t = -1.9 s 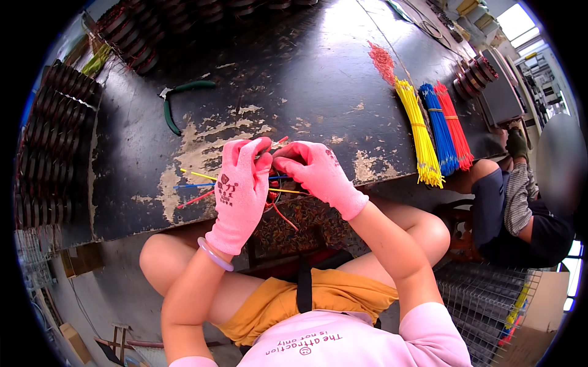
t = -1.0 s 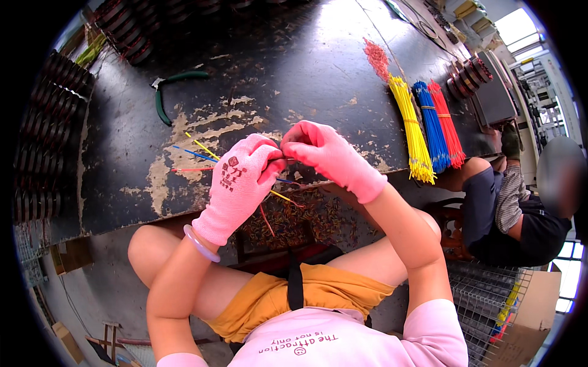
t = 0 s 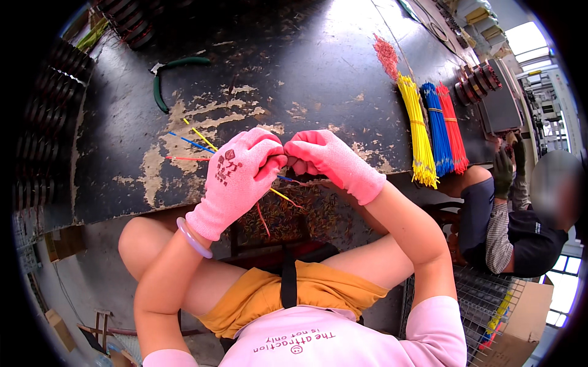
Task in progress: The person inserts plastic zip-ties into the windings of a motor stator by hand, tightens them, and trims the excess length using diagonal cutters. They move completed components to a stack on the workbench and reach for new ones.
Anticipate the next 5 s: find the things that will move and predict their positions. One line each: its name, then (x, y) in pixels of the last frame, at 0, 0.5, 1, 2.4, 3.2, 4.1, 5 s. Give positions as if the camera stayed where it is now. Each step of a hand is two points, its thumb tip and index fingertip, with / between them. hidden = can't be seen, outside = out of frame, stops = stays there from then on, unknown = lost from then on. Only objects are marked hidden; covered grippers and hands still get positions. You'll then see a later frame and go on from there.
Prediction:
green-handled diagonal cutters: (164, 75) (164, 75) (164, 75) (164, 75) (164, 75) (164, 75) (151, 78)
left hand: (276, 161)/(274, 156) (276, 161)/(276, 156) (273, 162)/(277, 154) (279, 164)/(279, 158) (277, 165)/(278, 159) (247, 160)/(255, 125) (267, 199)/(260, 141)
right hand: (287, 147)/(287, 156) (295, 159)/(292, 163) (294, 158)/(292, 169) (294, 163)/(297, 155) (290, 157)/(289, 164) (283, 154)/(290, 155) (163, 107)/(198, 77)

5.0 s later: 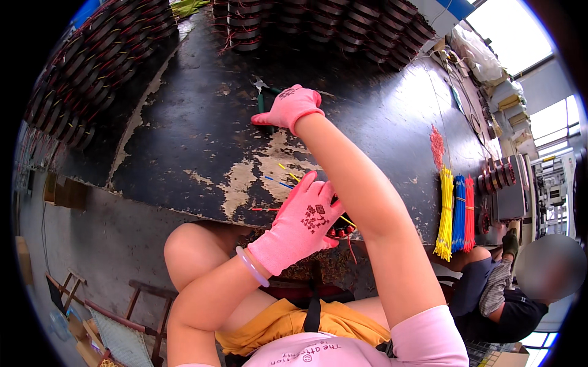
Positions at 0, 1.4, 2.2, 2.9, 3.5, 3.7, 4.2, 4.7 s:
motor stator with red windings and colored leads: (334, 218) (332, 184) (330, 184) (329, 183) (327, 182) (328, 180) (329, 180) (248, 174)
green-handled diagonal cutters: (266, 94) (394, 212) (395, 216) (390, 215) (395, 208) (393, 215) (389, 206) (311, 120)
left hand: (332, 241)/(345, 194) (311, 206)/(339, 162) (315, 207)/(332, 160) (321, 207)/(328, 157) (326, 205)/(322, 158) (334, 203)/(319, 153) (332, 203)/(324, 153) (241, 195)/(239, 143)
right hand: (254, 122)/(291, 110) (384, 214)/(366, 226) (389, 223)/(370, 234) (388, 220)/(368, 232) (392, 211)/(372, 223) (394, 218)/(368, 233) (383, 209)/(368, 224) (298, 136)/(324, 123)

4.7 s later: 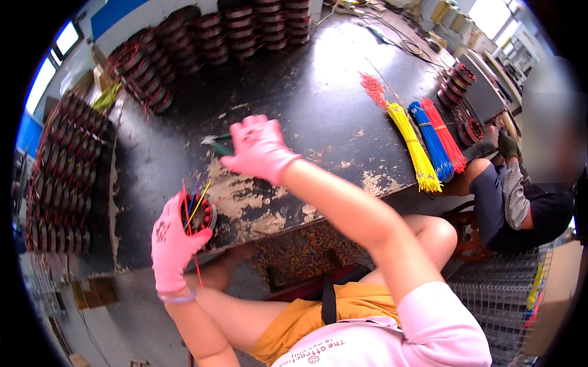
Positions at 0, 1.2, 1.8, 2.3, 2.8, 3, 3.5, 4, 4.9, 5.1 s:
motor stator with red windings and colored leads: (197, 215) (139, 243) (117, 251) stops
green-handled diagonal cutters: (221, 143) (190, 153) stops
stack of motor stators with red windings: (213, 42) (213, 42) (213, 42) (213, 42) (213, 42) (213, 42) (213, 45) (212, 46) (213, 90) (213, 89)
motor stator with red windings: hidden (198, 26) (198, 26) (198, 26) (198, 26) (198, 26) (212, 22) (208, 24) (202, 66) (199, 64)
left hand: (203, 233)/(179, 195) (158, 254)/(119, 233) (129, 258)/(99, 241) (169, 174)/(160, 160) (180, 160)/(170, 147) (181, 161)/(169, 148) (190, 167)/(176, 148) (190, 166)/(177, 147) (186, 89)/(179, 62) (196, 84)/(192, 65)
right hand: (223, 161)/(241, 136) (328, 132)/(321, 108) (254, 197)/(241, 172) (246, 202)/(236, 182) (223, 101)/(219, 102) (201, 77)/(198, 81) (200, 67)/(202, 75) (203, 75)/(207, 77) (238, 114)/(243, 112) (238, 111)/(243, 111)

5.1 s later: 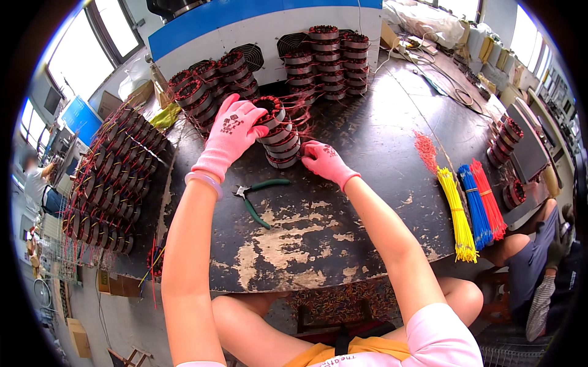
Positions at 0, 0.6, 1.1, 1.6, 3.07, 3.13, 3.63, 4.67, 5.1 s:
stack of motor stators with red windings: (279, 137) (251, 147) stops
motor stator with red windings: (267, 112) (242, 117) (354, 261) (351, 262) (355, 267) (352, 265) (331, 267) (333, 272) (333, 271)
thin yellow wire: hidden hidden hidden (463, 244) (342, 245) (330, 245) (287, 263) (322, 258) (319, 257)
left hand: (263, 131)/(260, 111) (253, 135)/(242, 120) (335, 271)/(334, 257) (336, 273)/(336, 258) (336, 251)/(343, 238) (334, 246)/(340, 232) (325, 252)/(331, 241) (339, 246)/(343, 234) (342, 245)/(344, 233)
right hand: (302, 160)/(307, 161) (327, 193)/(326, 181) (467, 244)/(472, 247) (469, 247)/(473, 248) (448, 216)/(459, 201) (451, 216)/(461, 201) (361, 263)/(356, 258) (351, 243)/(344, 244) (347, 242)/(346, 247)

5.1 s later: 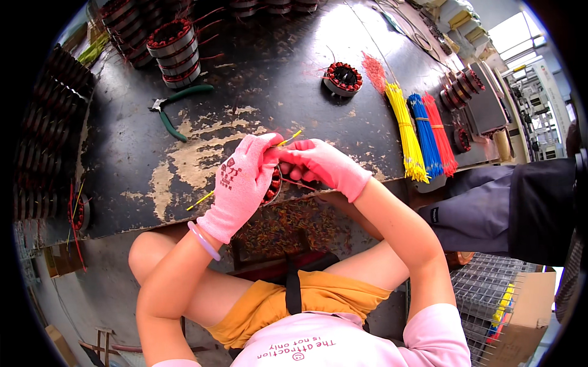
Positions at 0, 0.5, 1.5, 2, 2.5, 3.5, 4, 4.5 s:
thin yellow wire: (246, 169) (245, 170) (233, 177) (236, 174) (239, 176) stops
left hand: (274, 154)/(276, 139) (273, 157)/(273, 145) (284, 171)/(285, 160) (289, 174)/(287, 166) stops
right hand: (281, 154)/(279, 160) (291, 162)/(287, 160) (302, 165)/(299, 157) (303, 173)/(308, 154) (304, 176)/(304, 172) (303, 168)/(302, 168) (308, 181)/(312, 161) (305, 176)/(304, 168)

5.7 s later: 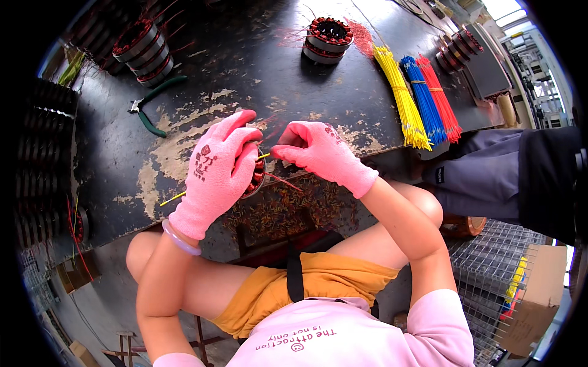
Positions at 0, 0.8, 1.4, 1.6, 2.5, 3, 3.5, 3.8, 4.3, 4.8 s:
thin blue wire: hidden (421, 105) (457, 120) (321, 163) (224, 164) (217, 167) (221, 169) stops
left hand: (250, 147)/(254, 132) (245, 144)/(242, 128) (260, 141)/(254, 116) (287, 157)/(287, 129) (257, 147)/(259, 136) (267, 151)/(265, 142) (276, 157)/(273, 150) stops
right hand: (275, 152)/(284, 150) (432, 125)/(435, 128) (473, 143)/(472, 145) (357, 157)/(364, 154) (285, 145)/(284, 138) (284, 142)/(279, 133) (291, 154)/(291, 129) (291, 154)/(285, 139) (289, 151)/(292, 143) (291, 149)/(288, 153)

